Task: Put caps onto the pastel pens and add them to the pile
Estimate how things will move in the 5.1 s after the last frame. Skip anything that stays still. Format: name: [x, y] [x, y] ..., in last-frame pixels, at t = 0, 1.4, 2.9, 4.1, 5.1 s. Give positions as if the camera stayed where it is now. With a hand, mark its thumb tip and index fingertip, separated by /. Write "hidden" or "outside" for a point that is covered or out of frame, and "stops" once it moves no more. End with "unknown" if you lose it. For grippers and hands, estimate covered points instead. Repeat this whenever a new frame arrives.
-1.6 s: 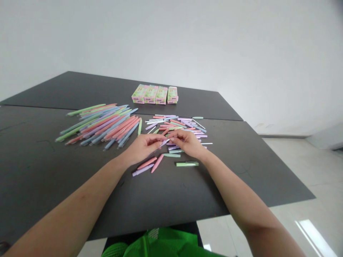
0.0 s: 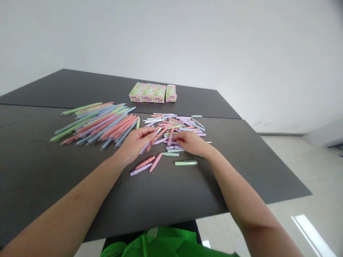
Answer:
purple pen: [150, 143] [147, 142] [153, 140] [159, 147] [156, 149]
left hand: [158, 135]/[160, 131] [155, 133]/[155, 131] [161, 138]/[162, 137] [164, 146]/[167, 145] [164, 144]/[168, 143]
right hand: [180, 141]/[173, 143] [190, 138]/[185, 138] [184, 138]/[181, 140] [169, 142]/[167, 143] [170, 137]/[169, 138]

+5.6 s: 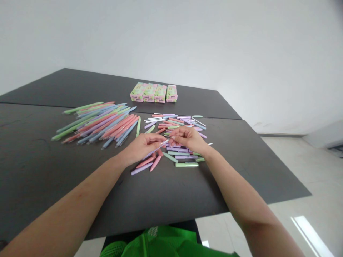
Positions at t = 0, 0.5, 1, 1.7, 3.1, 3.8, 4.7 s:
purple pen: [156, 149] [155, 143] [151, 143] [155, 135] [152, 132] [156, 134] [156, 138]
purple pen barrel: [142, 168] [142, 168] [142, 168] [142, 168] [149, 161] [183, 126] [186, 127]
pink pen barrel: [146, 162] [146, 162] [146, 162] [146, 162] [150, 155] [152, 153] [152, 153]
left hand: [166, 145]/[168, 143] [161, 140]/[164, 138] [157, 139]/[162, 137] [159, 135]/[160, 129] [157, 134]/[157, 130] [158, 137]/[161, 132] [159, 140]/[163, 134]
right hand: [171, 138]/[170, 136] [190, 145]/[187, 145] [179, 146]/[174, 147] [207, 143]/[204, 144] [152, 164]/[152, 160] [185, 128]/[184, 127] [187, 129]/[185, 128]

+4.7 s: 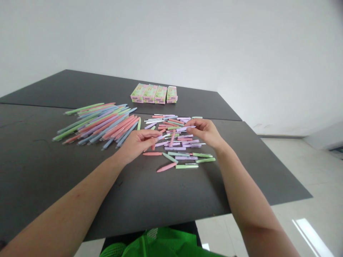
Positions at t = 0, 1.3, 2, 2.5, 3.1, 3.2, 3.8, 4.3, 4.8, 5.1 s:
purple pen: [156, 138] [162, 141] [160, 142] [161, 141] [161, 141] [161, 141] [161, 142] [162, 140] [163, 139] [164, 142]
purple pen barrel: [186, 128] [175, 136] [172, 140] [173, 137] [173, 138] [173, 137] [171, 139] [171, 139] [171, 136] [170, 141]
left hand: [159, 140]/[163, 135] [165, 145]/[167, 139] [165, 146]/[167, 141] [164, 145]/[166, 140] [164, 145]/[166, 139] [164, 145]/[166, 139] [164, 144]/[165, 137] [160, 144]/[165, 137] [161, 143]/[164, 137] [162, 145]/[166, 143]
right hand: [187, 129]/[185, 129] [175, 138]/[173, 136] [172, 135]/[174, 146] [177, 139]/[177, 137] [177, 140]/[176, 137] [176, 140]/[176, 139] [175, 137]/[175, 142] [173, 136]/[176, 147] [173, 138]/[172, 141] [171, 141]/[174, 147]

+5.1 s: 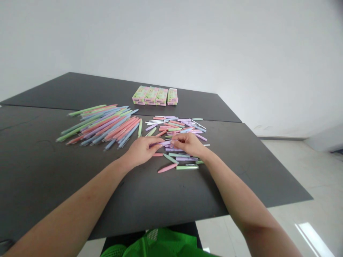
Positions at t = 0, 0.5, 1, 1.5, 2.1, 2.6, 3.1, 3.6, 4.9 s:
purple pen: [165, 143] [162, 137] [133, 134] stops
purple pen barrel: [170, 142] [170, 135] [138, 124] stops
green pen cap: [201, 156] [201, 156] [201, 156] [201, 156] [201, 156] [201, 156] [200, 150] [186, 138] [168, 137]
left hand: [163, 146]/[167, 144] [157, 140]/[161, 135] [126, 124]/[130, 114] [144, 136]/[152, 129] [148, 138]/[155, 134] [153, 140]/[161, 138] [154, 141]/[162, 139] [168, 148]/[171, 145] [164, 145]/[166, 144]
right hand: [172, 143]/[174, 148] [174, 134]/[174, 140] [179, 131]/[177, 137] [196, 120]/[192, 125] [183, 137]/[174, 131] [201, 154]/[201, 153] [195, 149]/[196, 149] [184, 132]/[185, 134] [190, 151]/[190, 151]

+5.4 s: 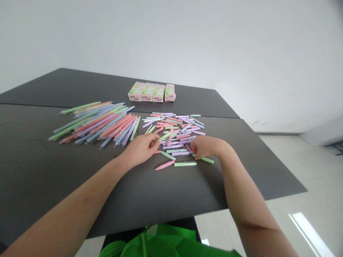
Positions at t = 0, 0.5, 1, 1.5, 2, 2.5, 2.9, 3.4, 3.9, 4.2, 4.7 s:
green pen cap: [164, 137] [164, 138] [164, 139] [166, 142] [165, 142] [164, 141] [162, 145] stops
green pen barrel: [205, 159] [187, 135] [187, 134] [194, 129] hidden hidden hidden hidden hidden hidden hidden
left hand: [160, 143]/[160, 144] [160, 143]/[159, 146] [160, 144]/[160, 145] [160, 146]/[163, 144] [161, 146]/[163, 144] [158, 144]/[162, 143] [148, 138]/[152, 137] [149, 140]/[155, 140] [150, 140]/[156, 138] [150, 140]/[156, 139] [157, 140]/[160, 136]
right hand: [198, 157]/[196, 155] [185, 126]/[185, 129] [183, 123]/[181, 123] [188, 120]/[187, 119] [180, 133]/[178, 128] [175, 128]/[174, 130] [176, 131]/[178, 131] [190, 123]/[190, 126] [190, 130]/[186, 128] [191, 136]/[189, 135] [188, 126]/[188, 130]

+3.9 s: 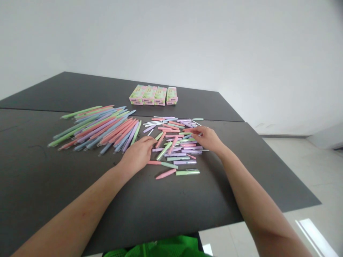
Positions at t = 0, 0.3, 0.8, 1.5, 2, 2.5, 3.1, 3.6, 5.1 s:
green pen piece: [186, 136] [188, 136] [185, 138] [164, 141] [161, 138] [161, 138] [161, 138] [161, 139] [158, 138]
left hand: [151, 145]/[158, 143] [151, 146]/[158, 145] [158, 146]/[162, 141] [158, 146]/[158, 146] [154, 144]/[154, 145] [154, 144]/[154, 145] [154, 144]/[154, 145] [154, 145]/[154, 145] [151, 144]/[152, 144]
right hand: [193, 135]/[189, 132] [194, 141]/[192, 140] [191, 132]/[191, 136] [197, 130]/[192, 129] [194, 140]/[190, 138] [200, 137]/[199, 137] [203, 133]/[199, 133] [195, 132]/[185, 123] [181, 131]/[178, 132]

